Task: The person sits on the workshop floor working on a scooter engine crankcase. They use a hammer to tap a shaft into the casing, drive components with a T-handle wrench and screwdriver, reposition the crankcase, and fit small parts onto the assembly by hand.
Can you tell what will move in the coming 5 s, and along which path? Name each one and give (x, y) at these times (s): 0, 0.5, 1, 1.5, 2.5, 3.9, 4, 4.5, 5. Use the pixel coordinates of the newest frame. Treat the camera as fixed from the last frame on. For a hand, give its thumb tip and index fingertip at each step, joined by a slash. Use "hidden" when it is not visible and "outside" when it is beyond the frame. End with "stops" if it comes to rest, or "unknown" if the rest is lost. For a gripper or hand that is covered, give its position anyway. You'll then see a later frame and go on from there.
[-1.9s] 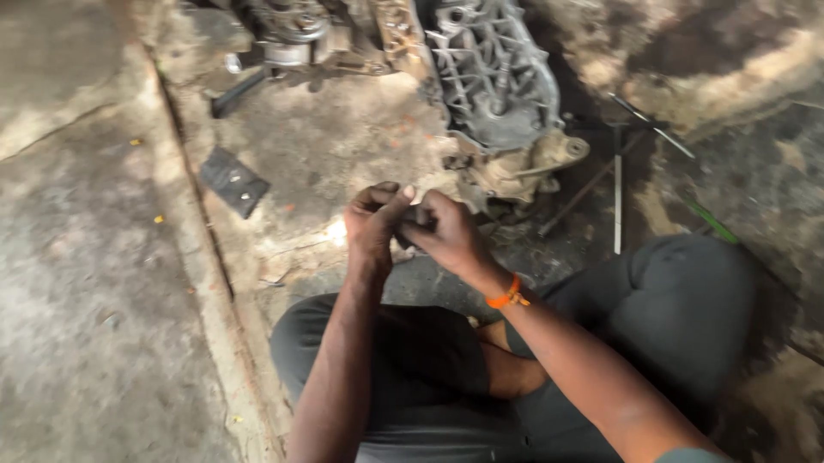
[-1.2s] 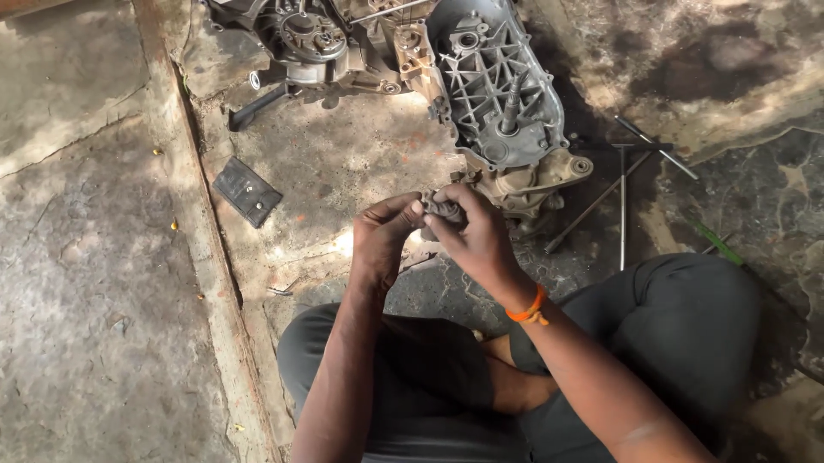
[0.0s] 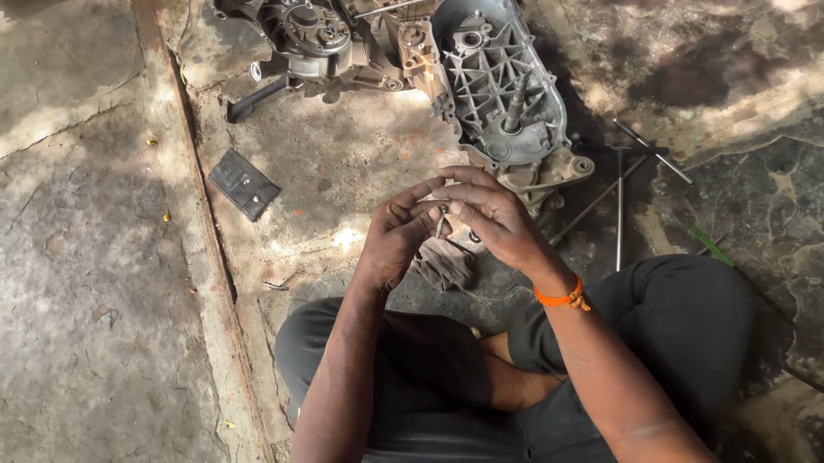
T-handle wrench with black grip: (621, 177) (621, 177) (621, 177) (621, 177) (621, 177) (621, 177) (621, 177) (598, 189) (618, 173)
small silver bolt: (444, 208) (504, 168) (501, 198) (524, 157) (548, 190) (500, 209) (501, 207) hidden hidden
small metal bracket with ring end: (460, 228) (482, 232) (475, 231) (464, 241) hidden hidden hidden hidden hidden
left hand: (437, 211)/(442, 180) (456, 227)/(459, 199) (455, 237)/(451, 214) (458, 243)/(448, 240) (447, 287)/(441, 251) (453, 268)/(437, 258) (450, 262)/(438, 254) (493, 217)/(473, 207) (485, 215)/(480, 205)
right hand: (452, 208)/(435, 197) (513, 172)/(509, 160) (507, 192)/(504, 180) (535, 159)/(537, 144) (557, 195)/(559, 184) (519, 219)/(503, 205) (520, 214)/(504, 200) (585, 193)/(599, 184) (611, 171)/(615, 171)

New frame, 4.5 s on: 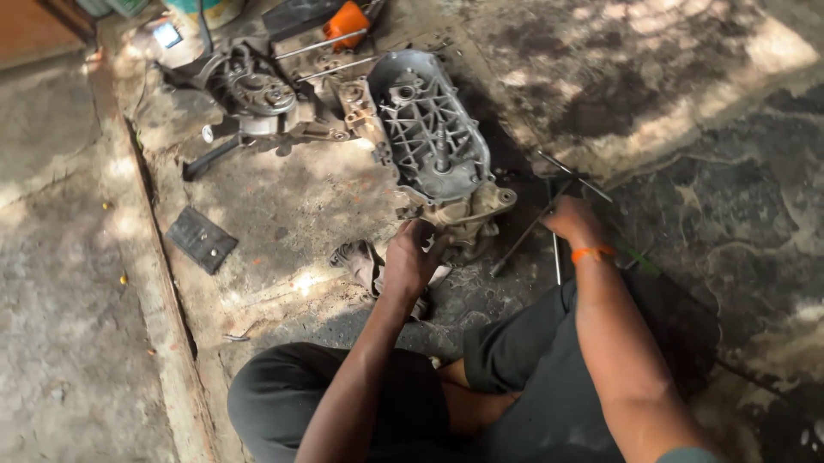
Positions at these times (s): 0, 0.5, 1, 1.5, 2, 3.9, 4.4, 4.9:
T-handle wrench with black grip: (552, 210) (568, 193) (594, 128) (519, 147) (496, 151) hidden hidden hidden
left hand: (449, 240)/(432, 233) (444, 239)/(438, 230) (444, 235)/(436, 228) (444, 236)/(441, 230) (451, 235)/(448, 219) (484, 223)/(480, 226) unknown
right hand: (542, 213)/(553, 205) (562, 192)/(566, 192) (576, 143)/(571, 123) (499, 173)/(494, 153) (484, 174)/(478, 150) unknown

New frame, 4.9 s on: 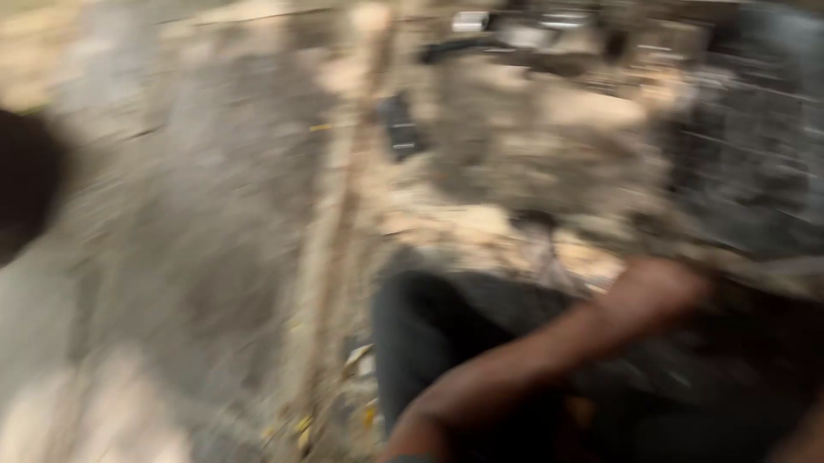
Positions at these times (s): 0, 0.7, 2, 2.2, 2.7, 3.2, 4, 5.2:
T-handle wrench with black grip: hidden outside outside outside (744, 194) (759, 201) (686, 167) (651, 143)
left hand: (657, 302)/(665, 290) (683, 273)/(684, 244) (716, 291)/(704, 225) (714, 284)/(704, 207) outside outside (775, 130)/(757, 140) (628, 62)/(656, 77)
right hand: (808, 204)/(786, 193) outside (786, 252)/outside (807, 236)/outside (645, 240)/(673, 251) (716, 221)/(729, 217) (725, 231)/(731, 227) (727, 239)/(731, 237)

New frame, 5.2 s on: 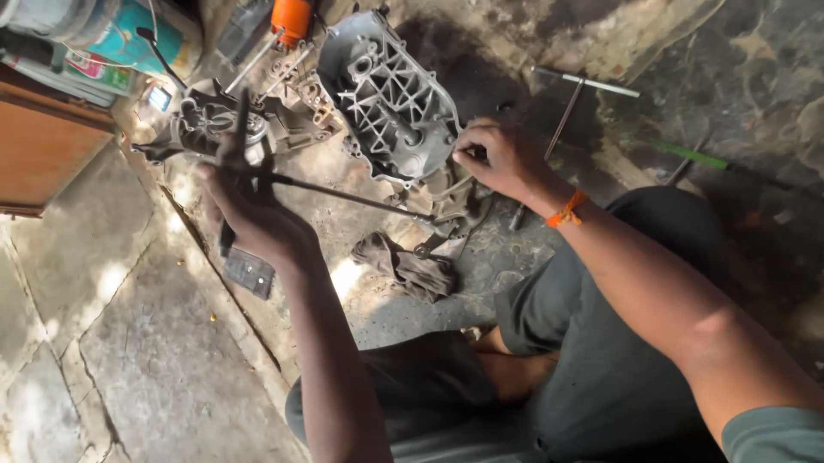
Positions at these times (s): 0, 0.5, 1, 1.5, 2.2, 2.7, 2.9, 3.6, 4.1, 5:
T-handle wrench with black grip: (290, 183) (304, 189) (312, 173) (299, 172) (315, 170) (312, 164) (304, 177) (308, 172) (336, 158) (311, 221)
left hand: (202, 176)/(237, 160) (280, 199)/(281, 186) (274, 155)/(311, 156) (215, 190)/(278, 163) (247, 160)/(299, 155) (265, 150)/(266, 131) (273, 171)/(161, 208) (286, 165)/(295, 188) (323, 126)/(320, 174) (404, 205)/(416, 189)
right hand: (459, 157)/(463, 151) (455, 155)/(462, 149) (455, 157)/(461, 151) (458, 154)/(467, 148) (449, 155)/(450, 143) (299, 151)/(281, 118) (301, 163)/(309, 123) (311, 148)/(352, 135) (343, 138)/(375, 136) (311, 273)/(303, 190)

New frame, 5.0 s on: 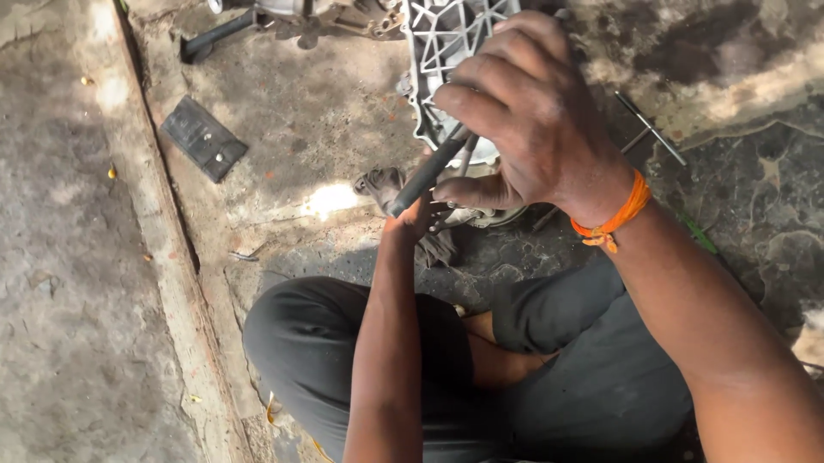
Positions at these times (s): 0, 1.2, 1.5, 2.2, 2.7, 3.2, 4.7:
T-handle wrench with black grip: (461, 144) (535, 98) (580, 81) (570, 87) (530, 115) (582, 162) (672, 204)
dirty grey rag: (409, 212) (409, 212) (409, 212) (409, 212) (409, 212) (409, 212) (435, 229)
left hand: (427, 166)/(435, 156) (507, 154)/(480, 176) (500, 153)/(476, 180) (489, 150)/(470, 173) (470, 159)/(470, 182) (454, 169)/(450, 181) (382, 196)/(366, 199)
right hand: (441, 206)/(455, 103) (512, 125)/(574, 47) (547, 103)/(625, 42) (529, 98)/(591, 27) (525, 81)/(570, 25) (588, 97)/(642, 121) (608, 194)/(618, 187)

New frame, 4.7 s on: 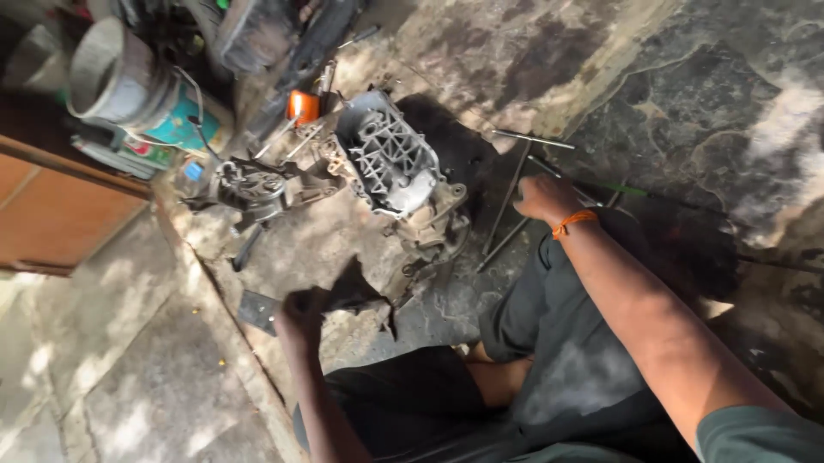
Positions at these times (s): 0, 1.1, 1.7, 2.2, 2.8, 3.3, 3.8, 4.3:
T-handle wrench with black grip: (556, 186) (542, 175) stops
dirty grey rag: (357, 293) (377, 293) (403, 194) (406, 198) (386, 219) (377, 221) (396, 212) (382, 205)
ribbed aluminium crankcase half: (393, 167) (393, 167) (378, 153) (380, 152) (372, 150) (369, 151) (367, 153) (378, 156)
left hand: (318, 286)/(313, 292) (364, 290)/(360, 285) (442, 201)/(388, 174) (437, 188)/(380, 180) (467, 160)/(408, 161) (461, 169)/(397, 163) (443, 188)/(393, 189) (450, 210)/(385, 196)
right hand: (518, 202)/(527, 191) (484, 215)/(490, 207) (482, 226)/(490, 220) (478, 232)/(485, 225) (477, 233)/(485, 228) (473, 239)/(482, 233) (474, 238)/(484, 230) (481, 236)/(491, 229)

